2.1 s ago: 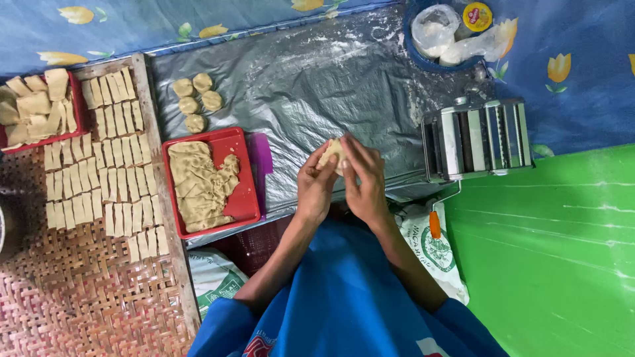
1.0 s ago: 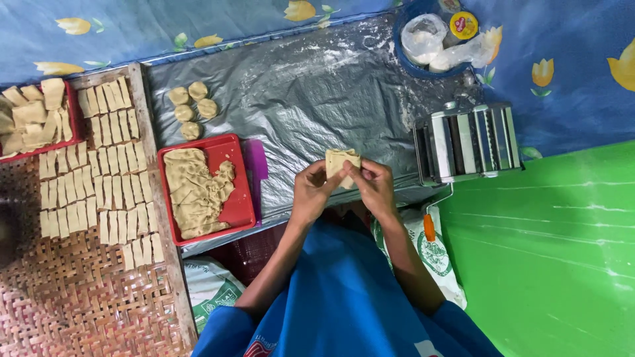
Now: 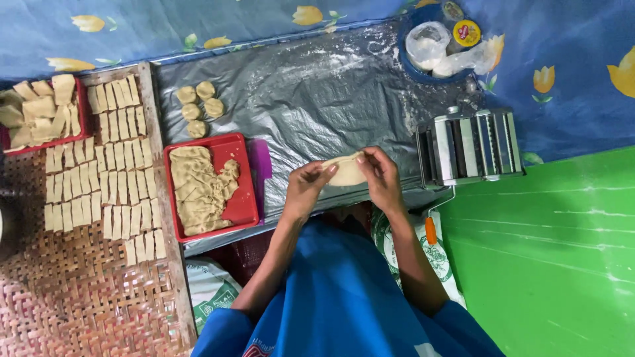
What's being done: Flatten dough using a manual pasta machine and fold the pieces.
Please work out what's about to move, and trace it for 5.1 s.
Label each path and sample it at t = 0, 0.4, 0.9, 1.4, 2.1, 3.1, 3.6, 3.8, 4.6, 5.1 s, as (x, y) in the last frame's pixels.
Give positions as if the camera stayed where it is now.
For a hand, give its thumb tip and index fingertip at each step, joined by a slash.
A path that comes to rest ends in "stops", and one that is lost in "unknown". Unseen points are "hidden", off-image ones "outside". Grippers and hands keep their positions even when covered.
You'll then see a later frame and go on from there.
pale dough piece: (345, 171) (345, 173) (337, 165) (342, 176) (343, 173) (354, 168) (360, 163) (359, 163) (345, 164) (340, 162)
left hand: (333, 169)/(333, 168) (337, 169)/(335, 165) (339, 161)/(332, 151) (344, 166)/(341, 164) (336, 162)/(341, 160) (355, 166)/(350, 141) (346, 172)/(342, 166) (345, 170)/(340, 165) (350, 174)/(336, 158) (342, 179)/(326, 148)
right hand: (360, 159)/(355, 155) (348, 164)/(351, 170) (343, 172)/(346, 175) (340, 188)/(346, 193) (331, 198)/(333, 196) (347, 180)/(344, 177) (355, 163)/(357, 158) (351, 163)/(355, 160) (357, 161)/(357, 160) (350, 176)/(351, 162)

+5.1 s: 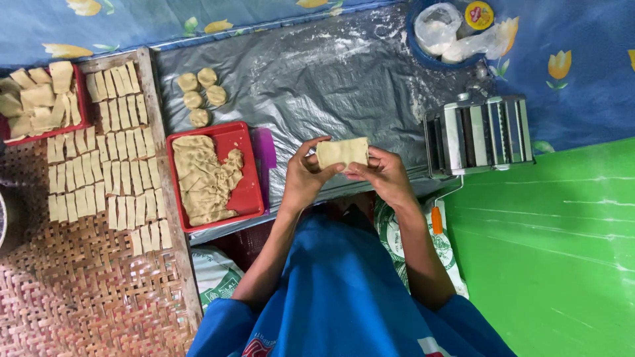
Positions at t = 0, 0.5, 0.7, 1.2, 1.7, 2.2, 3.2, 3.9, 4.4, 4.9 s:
pale dough piece: (342, 153) (342, 158) (344, 159) (348, 157) (343, 156) (346, 155) (364, 157) (392, 162) (458, 173) (481, 182)
left hand: (344, 170)/(328, 138) (334, 155)/(331, 145) (331, 150)/(332, 146) (323, 149)/(335, 146) (331, 154)/(328, 148) (344, 169)/(325, 135) (352, 167)/(348, 159) (389, 161)/(386, 152) (480, 178)/(482, 164) (497, 175)/(496, 167)
right hand: (353, 166)/(354, 152) (360, 155)/(358, 155) (357, 152)/(355, 150) (369, 145)/(363, 142) (366, 147)/(360, 146) (350, 165)/(359, 143) (362, 168)/(370, 154) (389, 174)/(400, 156) (452, 186)/(457, 184) (482, 184)/(488, 182)

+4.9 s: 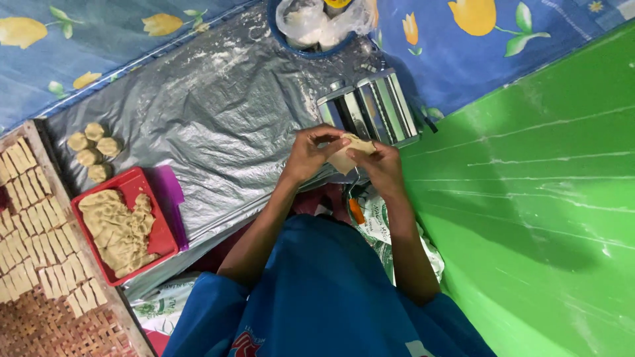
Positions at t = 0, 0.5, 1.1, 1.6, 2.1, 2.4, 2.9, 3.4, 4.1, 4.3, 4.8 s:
pale dough piece: (348, 152) (358, 135) (369, 124) (377, 131) (372, 128) (369, 126) (369, 130) (369, 130) (357, 127) (355, 128) (339, 132)
pasta machine crank with orange grip: (356, 211) (356, 211) (356, 211) (356, 211) (340, 219) (342, 224) (407, 204) (367, 204) (377, 220) (409, 202) (354, 205)
left hand: (350, 143)/(348, 135) (348, 137)/(342, 141) (351, 113)/(351, 94) (379, 126)/(378, 125) (376, 120)/(382, 117) (371, 119)/(382, 113) (297, 115)/(294, 120) (334, 132)/(345, 134) (323, 133)/(322, 133) (318, 136)/(317, 137) (313, 137)/(312, 139)
right hand: (346, 154)/(353, 150) (364, 133)/(368, 132) (371, 117)/(379, 127) (405, 155)/(415, 142) (332, 216)/(341, 204) (330, 222)/(343, 233) (393, 200)/(403, 215) (362, 199)/(363, 216) (360, 217)/(371, 232) (393, 197)/(408, 214) (344, 200)/(348, 215)

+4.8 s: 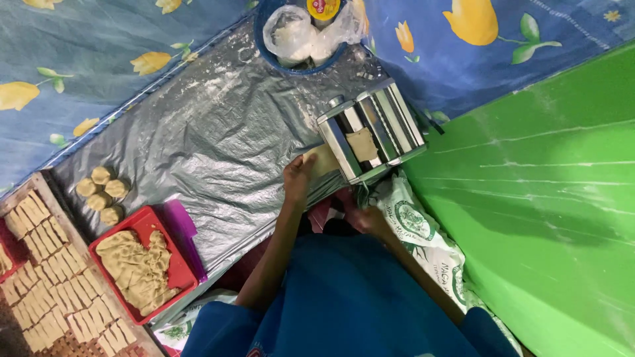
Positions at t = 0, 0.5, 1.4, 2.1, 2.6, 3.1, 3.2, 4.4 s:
pale dough piece: (337, 154) (321, 158) (317, 161) (324, 171) (313, 174) (294, 179) (296, 181) (280, 175)
pasta machine crank with orange grip: (364, 213) (358, 235) (349, 227) (422, 196) (352, 234) (350, 240) (344, 220) (344, 220)
left hand: (313, 158)/(313, 160) (303, 158)/(304, 161) (301, 163)/(304, 164) (309, 171)/(311, 171) (294, 179)/(297, 178) (270, 192)/(275, 188) (272, 196)/(276, 191) (225, 198)/(230, 194)
right hand: (353, 211)/(360, 224) (345, 238)/(358, 251) (341, 233)/(338, 232) (407, 196)/(417, 214) (328, 235)/(341, 256) (354, 219)/(342, 215) (343, 211)/(321, 210) (346, 154)/(332, 145)

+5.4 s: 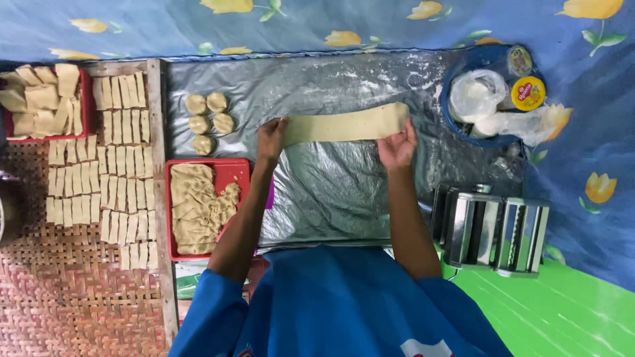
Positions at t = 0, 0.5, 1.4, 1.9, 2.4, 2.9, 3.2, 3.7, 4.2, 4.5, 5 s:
small round dough ball: (223, 123) (223, 123) (223, 123) (240, 117) (268, 154) (275, 176) (271, 186) (301, 223) (346, 244) (365, 249) (374, 257)
left hand: (286, 119)/(290, 126) (288, 114)/(289, 116) (275, 133)/(273, 121) (251, 122)/(229, 108) (261, 152)/(261, 147) (258, 185)/(268, 169) (283, 194)/(281, 183) (307, 217)/(308, 209) (345, 241)/(348, 238) (351, 244)/(358, 247) (386, 264)/(383, 252)
right hand: (411, 121)/(403, 112) (411, 117)/(414, 114) (382, 146)/(381, 135) (362, 169)/(359, 157) (273, 185)/(290, 147) (267, 187)/(271, 170) (277, 195)/(270, 186) (287, 243)/(273, 207) (333, 259)/(338, 235) (360, 258)/(362, 242) (376, 277)/(379, 249)

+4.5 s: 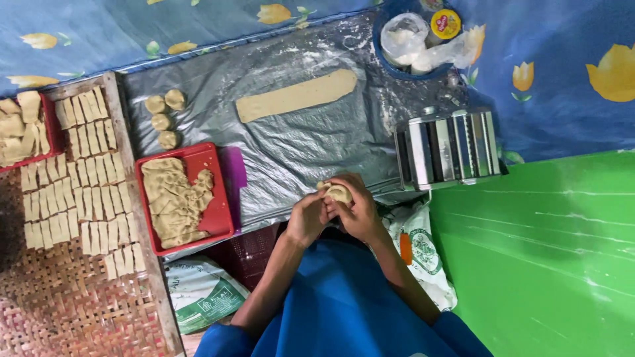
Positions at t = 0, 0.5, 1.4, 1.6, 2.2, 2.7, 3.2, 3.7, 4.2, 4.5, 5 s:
small round dough ball: (336, 193) (347, 196) (349, 200) (341, 198) (324, 189) (281, 176) (267, 153) (271, 160) (273, 161) (279, 166) (276, 176)
left hand: (321, 190)/(328, 192) (356, 195)/(352, 190) (331, 187)/(342, 198) (348, 197)/(345, 203) (320, 186)/(326, 180) (293, 175)/(292, 165) (270, 147)/(275, 143) (276, 154)/(272, 148) (290, 163)/(280, 159) (291, 169)/(280, 162) (267, 161)/(269, 157)
right hand: (331, 198)/(328, 182) (350, 211)/(343, 178) (342, 200)/(336, 188) (341, 200)/(332, 186) (325, 189)/(319, 175) (299, 182)/(287, 155) (283, 162)/(292, 136) (282, 161)/(284, 160) (296, 150)/(294, 165) (292, 158)/(289, 158) (281, 168)/(280, 166)

